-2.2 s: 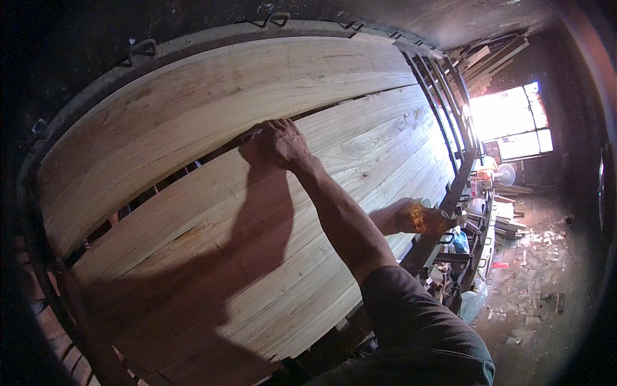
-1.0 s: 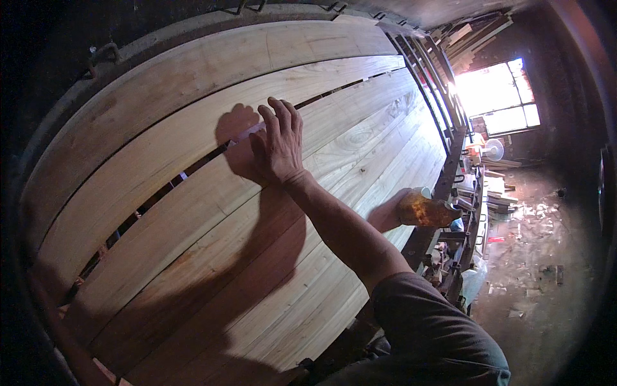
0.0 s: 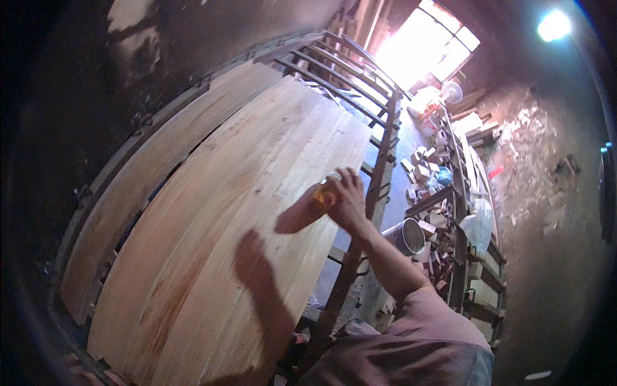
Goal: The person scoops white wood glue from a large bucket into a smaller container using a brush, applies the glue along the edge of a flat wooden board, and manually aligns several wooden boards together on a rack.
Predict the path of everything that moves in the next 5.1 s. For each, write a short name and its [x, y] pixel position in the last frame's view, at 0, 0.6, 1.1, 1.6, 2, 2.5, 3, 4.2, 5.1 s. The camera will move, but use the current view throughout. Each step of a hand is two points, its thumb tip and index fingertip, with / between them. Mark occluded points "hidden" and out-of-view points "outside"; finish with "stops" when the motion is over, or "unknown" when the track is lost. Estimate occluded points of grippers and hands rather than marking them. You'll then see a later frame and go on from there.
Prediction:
cut-open plastic glue container: [328, 195] [329, 189] [308, 258] [268, 322] [231, 342] [154, 330] [100, 325] [143, 360] [143, 360]
glue brush: hidden [353, 189] [334, 248] [285, 300] [248, 335] [161, 309] [99, 286] [86, 312] [117, 264]
left hand: [102, 348]/[94, 343] outside/[172, 378] [286, 279]/[281, 263] [286, 334]/[248, 335] [251, 353]/[212, 354] [170, 345]/[138, 339] [117, 336]/[91, 331] [178, 365]/[154, 368] [173, 364]/[160, 365]
right hand: [325, 195]/[324, 182] [328, 198]/[331, 198] [320, 283]/[319, 270] [299, 294]/[287, 293] [253, 329]/[251, 328] [167, 298]/[160, 301] [97, 258]/[102, 268] [76, 295]/[81, 293] [119, 239]/[117, 242]

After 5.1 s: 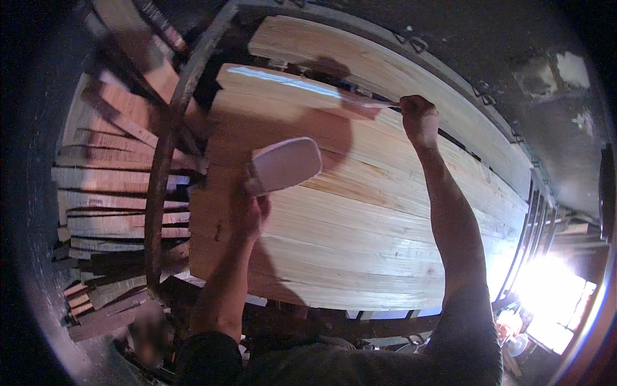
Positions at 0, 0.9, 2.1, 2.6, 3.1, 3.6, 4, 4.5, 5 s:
glue brush: [371, 103] [432, 134] [355, 102] [462, 156] [371, 112] [427, 139] [373, 103] [236, 54] [377, 105]
right hand: [404, 106]/[398, 103] [458, 138]/[454, 140] [378, 103]/[375, 104] [481, 160]/[481, 160] [394, 119]/[390, 114] [444, 145]/[444, 144] [398, 98]/[395, 100] [257, 49]/[258, 51] [406, 102]/[402, 101]

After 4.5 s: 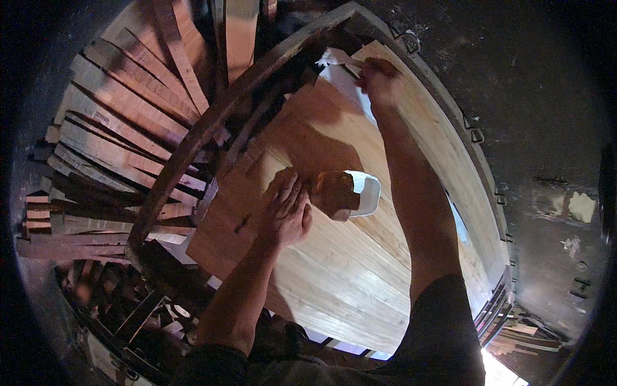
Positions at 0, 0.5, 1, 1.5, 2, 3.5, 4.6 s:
cut-open plastic glue container: [346, 194] [346, 194] [346, 194] [346, 194] [346, 194] [311, 190] outside
glue brush: [342, 60] [431, 173] [447, 204] [370, 83] [391, 97] [454, 235] [421, 370]
left hand: [308, 209]/[305, 187] [305, 208]/[310, 180] [302, 208]/[305, 180] [308, 208]/[305, 184] [309, 207]/[306, 183] [283, 200]/[268, 162] [406, 385]/[421, 379]
right hand: [365, 69]/[363, 71] [455, 183]/[451, 180] [463, 208]/[463, 206] [392, 89]/[392, 92] [413, 104]/[412, 100] [455, 250]/[458, 246] [430, 373]/[427, 372]

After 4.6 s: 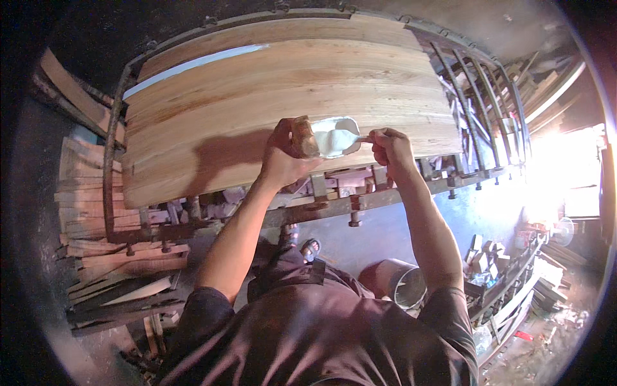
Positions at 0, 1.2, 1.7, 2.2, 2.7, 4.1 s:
cut-open plastic glue container: [326, 137] [322, 39] [284, 62] [291, 66] stops
glue brush: [355, 139] [339, 30] [335, 46] [390, 56] [418, 58] [323, 45]
left hand: [321, 158]/[306, 128] [322, 54]/[302, 36] [286, 77]/[267, 66] [273, 111]/[256, 110] [273, 120]/[257, 114] [277, 114]/[262, 111]
right hand: [374, 132]/[370, 135] [360, 32]/[355, 34] [350, 43]/[349, 45] [401, 53]/[400, 56] [427, 60]/[426, 59] [335, 46]/[333, 42]

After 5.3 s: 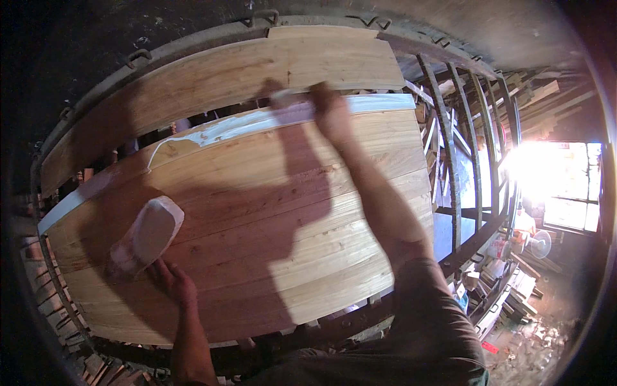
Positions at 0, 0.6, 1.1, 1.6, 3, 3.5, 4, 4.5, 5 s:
cut-open plastic glue container: [147, 237] [147, 237] [147, 237] [147, 237] [147, 237] [138, 233] [130, 238] stops
glue brush: [291, 97] [349, 96] [410, 97] [321, 119] [191, 204] [205, 203] [206, 122] [144, 149] [180, 136]
left hand: [171, 265]/[156, 255] [173, 262]/[157, 253] [172, 264]/[152, 256] [167, 266]/[151, 258] [185, 255]/[154, 250] [151, 250]/[128, 226] [141, 255]/[118, 232] [150, 265]/[134, 257] [153, 263]/[139, 255]
right hand: [319, 99]/[313, 93] [369, 106]/[364, 98] [427, 101]/[425, 99] [333, 139]/[331, 128] [203, 191]/[204, 194] [218, 180]/[218, 186] [221, 111]/[224, 109] [157, 132]/[158, 129] [199, 126]/[196, 124]

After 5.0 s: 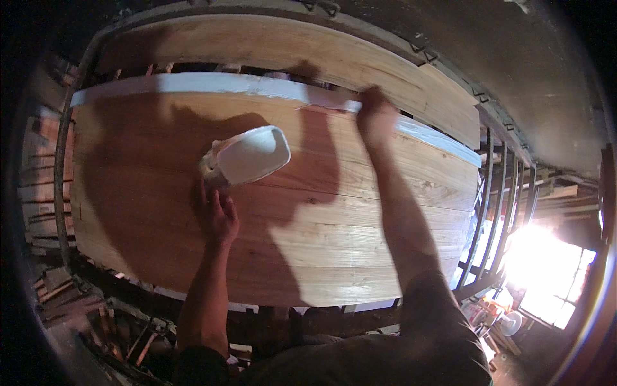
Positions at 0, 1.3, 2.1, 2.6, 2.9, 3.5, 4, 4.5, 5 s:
glue brush: [339, 98] [438, 126] [398, 123] [471, 156] [483, 156] [348, 96] [358, 102] [344, 103] [432, 155]
left hand: [226, 199]/[212, 183] [214, 200]/[203, 183] [201, 195]/[187, 182] [194, 200]/[175, 187] [189, 205]/[178, 193] [218, 200]/[208, 182] [226, 198]/[214, 181] [226, 192]/[213, 174] [215, 190]/[205, 173]
right hand: [364, 102]/[361, 98] [444, 133]/[442, 127] [407, 137]/[407, 134] [481, 163]/[478, 165] [490, 166]/[492, 166] [348, 112]/[347, 109] [374, 101]/[372, 102] [363, 109]/[363, 110] [443, 164]/[435, 166]

